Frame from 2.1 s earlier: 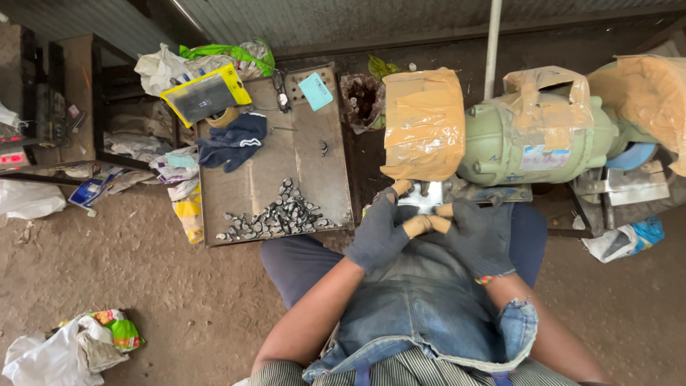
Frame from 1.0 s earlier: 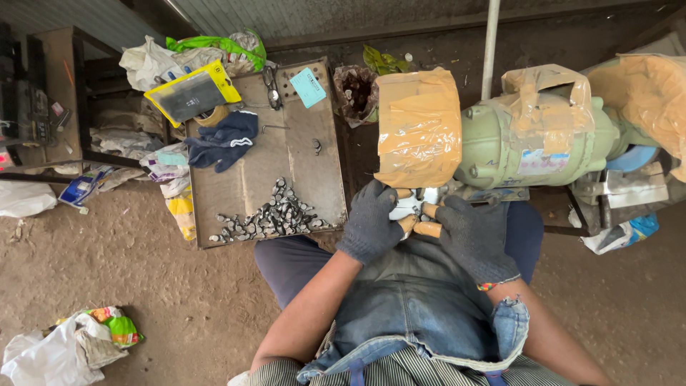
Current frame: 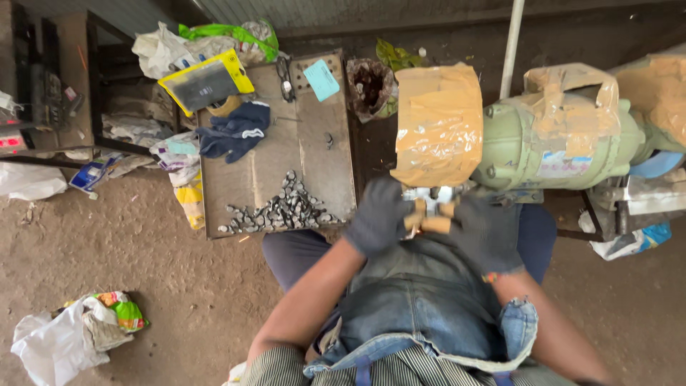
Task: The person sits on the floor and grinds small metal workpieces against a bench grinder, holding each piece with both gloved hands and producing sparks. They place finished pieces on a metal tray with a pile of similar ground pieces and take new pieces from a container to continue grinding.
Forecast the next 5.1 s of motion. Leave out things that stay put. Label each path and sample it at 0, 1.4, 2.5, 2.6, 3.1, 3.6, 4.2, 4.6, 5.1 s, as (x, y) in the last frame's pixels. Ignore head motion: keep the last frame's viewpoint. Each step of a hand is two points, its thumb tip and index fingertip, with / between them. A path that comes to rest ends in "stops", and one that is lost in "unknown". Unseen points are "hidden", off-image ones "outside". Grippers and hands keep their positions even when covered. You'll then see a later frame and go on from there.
small metal workpiece: (329, 140) (433, 207) hidden hidden hidden hidden hidden hidden hidden
small metal workpiece: hidden hidden hidden hidden (432, 217) (433, 197) hidden hidden hidden
left hand: (414, 224)/(419, 206) (420, 213)/(417, 194) (335, 213)/(340, 200) (324, 203)/(332, 188) (417, 218)/(415, 204) (415, 200)/(420, 186) (342, 221)/(340, 200) (356, 209)/(357, 190) (422, 208)/(417, 187)
right hand: (434, 229)/(435, 220) (436, 221)/(447, 211) (418, 249)/(428, 239) (420, 252)/(426, 241) (431, 229)/(444, 214) (443, 207)/(444, 193) (420, 257)/(424, 241) (419, 256)/(421, 237) (435, 221)/(451, 209)

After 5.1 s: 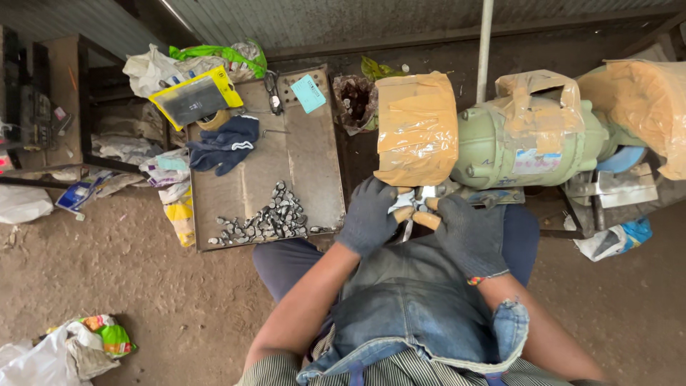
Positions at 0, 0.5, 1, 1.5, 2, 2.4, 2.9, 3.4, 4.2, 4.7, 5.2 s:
small metal workpiece: hidden hidden hidden (412, 216) (416, 197) (408, 237) hidden hidden hidden hidden hidden
small metal workpiece: hidden hidden hidden hidden hidden hidden hidden (419, 205) (418, 197) (408, 238) hidden
left hand: (407, 206)/(401, 186) (402, 204)/(403, 192) (325, 225)/(328, 215) (404, 219)/(397, 204) (405, 202)/(404, 193) (391, 254)/(401, 240) (340, 225)/(342, 208) (411, 214)/(405, 196) (409, 206)/(410, 194) (394, 251)/(401, 237) (320, 228)/(320, 216)
right hand: (419, 218)/(434, 206) (420, 204)/(427, 192) (407, 257)/(413, 240) (419, 234)/(415, 217) (423, 209)/(425, 196) (420, 249)/(417, 231) (403, 252)/(410, 232) (425, 218)/(432, 208) (419, 219)/(425, 194) (421, 249)/(419, 236) (407, 257)/(409, 240)

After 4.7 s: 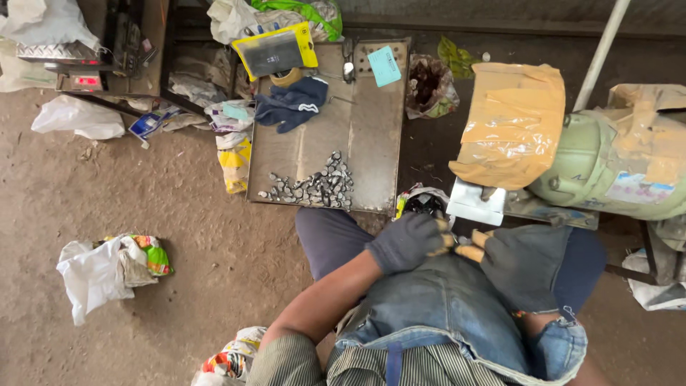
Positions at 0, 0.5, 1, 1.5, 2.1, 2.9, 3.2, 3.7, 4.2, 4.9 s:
small metal workpiece: hidden hidden hidden hidden hidden hidden (477, 227) (487, 202) (463, 242) hidden
left hand: (445, 249)/(456, 237) (371, 208)/(373, 196) (473, 207)/(476, 192) (472, 213)/(474, 191) (468, 206)/(471, 194) (380, 190)/(382, 175) (467, 229)/(463, 201) (472, 205)/(475, 192) (443, 247)/(450, 235) (431, 219)/(437, 203)
right hand: (475, 254)/(475, 241) (458, 259)/(463, 242) (487, 222)/(500, 213) (477, 228)/(493, 209) (484, 219)/(495, 199) (453, 261)/(463, 240) (474, 243)/(483, 222) (494, 210)/(493, 196) (471, 256)/(477, 241) (452, 257)/(461, 231)

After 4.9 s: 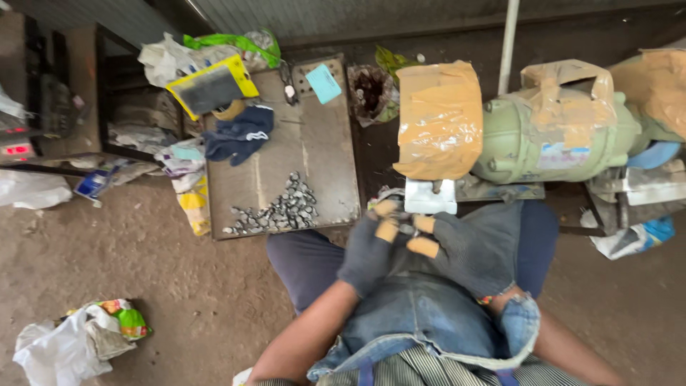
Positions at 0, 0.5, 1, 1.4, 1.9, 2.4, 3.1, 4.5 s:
small metal workpiece: (406, 227) (438, 191) (434, 221) hidden hidden hidden hidden hidden
small metal workpiece: hidden hidden hidden hidden (435, 206) (437, 192) hidden hidden
left hand: (392, 217)/(394, 201) (427, 196)/(428, 181) (419, 232)/(424, 218) (308, 196)/(302, 180) (426, 240)/(444, 219) (426, 200)/(427, 186) (347, 220)/(346, 197) (424, 197)/(424, 187)
right hand: (416, 249)/(420, 223) (438, 206)/(444, 191) (438, 235)/(441, 222) (422, 248)/(428, 233) (436, 225)/(433, 211) (436, 216)/(444, 194) (436, 247)/(433, 235) (441, 199)/(445, 186)

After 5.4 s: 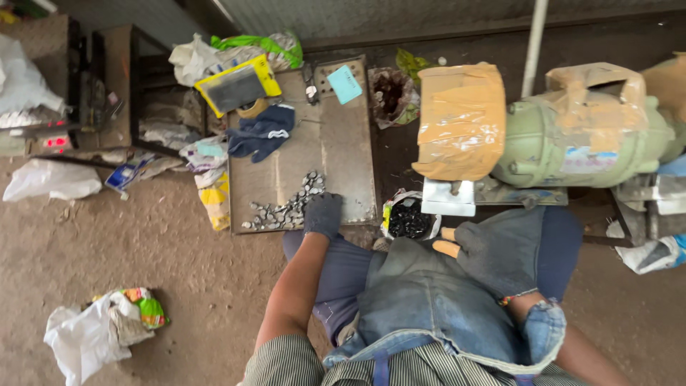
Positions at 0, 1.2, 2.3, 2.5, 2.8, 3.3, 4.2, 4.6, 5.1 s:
small metal workpiece: hidden hidden hidden hidden hidden (456, 196) (440, 240) hidden hidden
left hand: (340, 200)/(337, 194) (438, 218)/(433, 201) (353, 215)/(348, 195) (328, 212)/(334, 202) (363, 218)/(371, 208) (444, 200)/(439, 184) (419, 245)/(430, 230) (339, 204)/(341, 191) (442, 205)/(434, 184)
right hand: (439, 250)/(445, 234) (451, 237)/(452, 218) (443, 249)/(449, 233) (438, 249)/(443, 233) (432, 249)/(436, 229) (456, 211)/(469, 196) (451, 248)/(453, 234) (438, 252)/(444, 235) (458, 214)/(471, 202)

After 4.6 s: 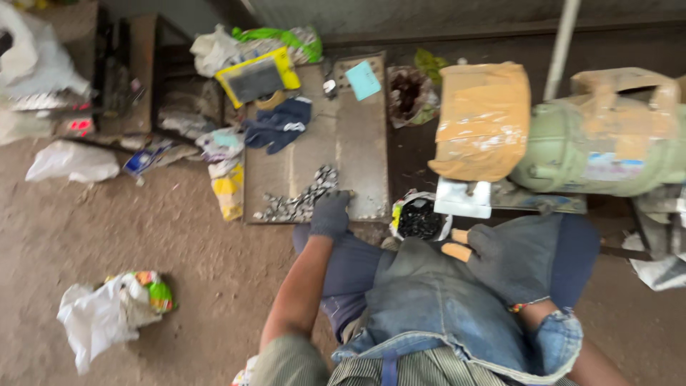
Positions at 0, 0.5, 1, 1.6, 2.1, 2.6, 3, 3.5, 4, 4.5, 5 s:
small metal workpiece: hidden hidden hidden hidden (462, 215) (471, 194) (463, 226) hidden hidden hidden hidden
small metal workpiece: hidden hidden hidden hidden hidden hidden hidden hidden (461, 232) (473, 195) (466, 197)
left hand: (352, 199)/(354, 187) (456, 205)/(449, 184) (447, 197)/(454, 187) (347, 212)/(346, 204) (456, 222)/(449, 207) (458, 200)/(461, 186) (443, 237)/(452, 224) (319, 194)/(311, 178) (452, 243)/(457, 217) (463, 199)/(463, 184) (455, 210)/(457, 197)
right hand: (449, 252)/(456, 236) (472, 214)/(485, 204) (471, 201)/(476, 186) (447, 257)/(453, 240) (458, 245)/(464, 218) (478, 204)/(478, 188) (468, 238)/(473, 222) (448, 252)/(454, 237) (465, 240)/(443, 230) (479, 211)/(483, 194) (470, 212)/(478, 198)

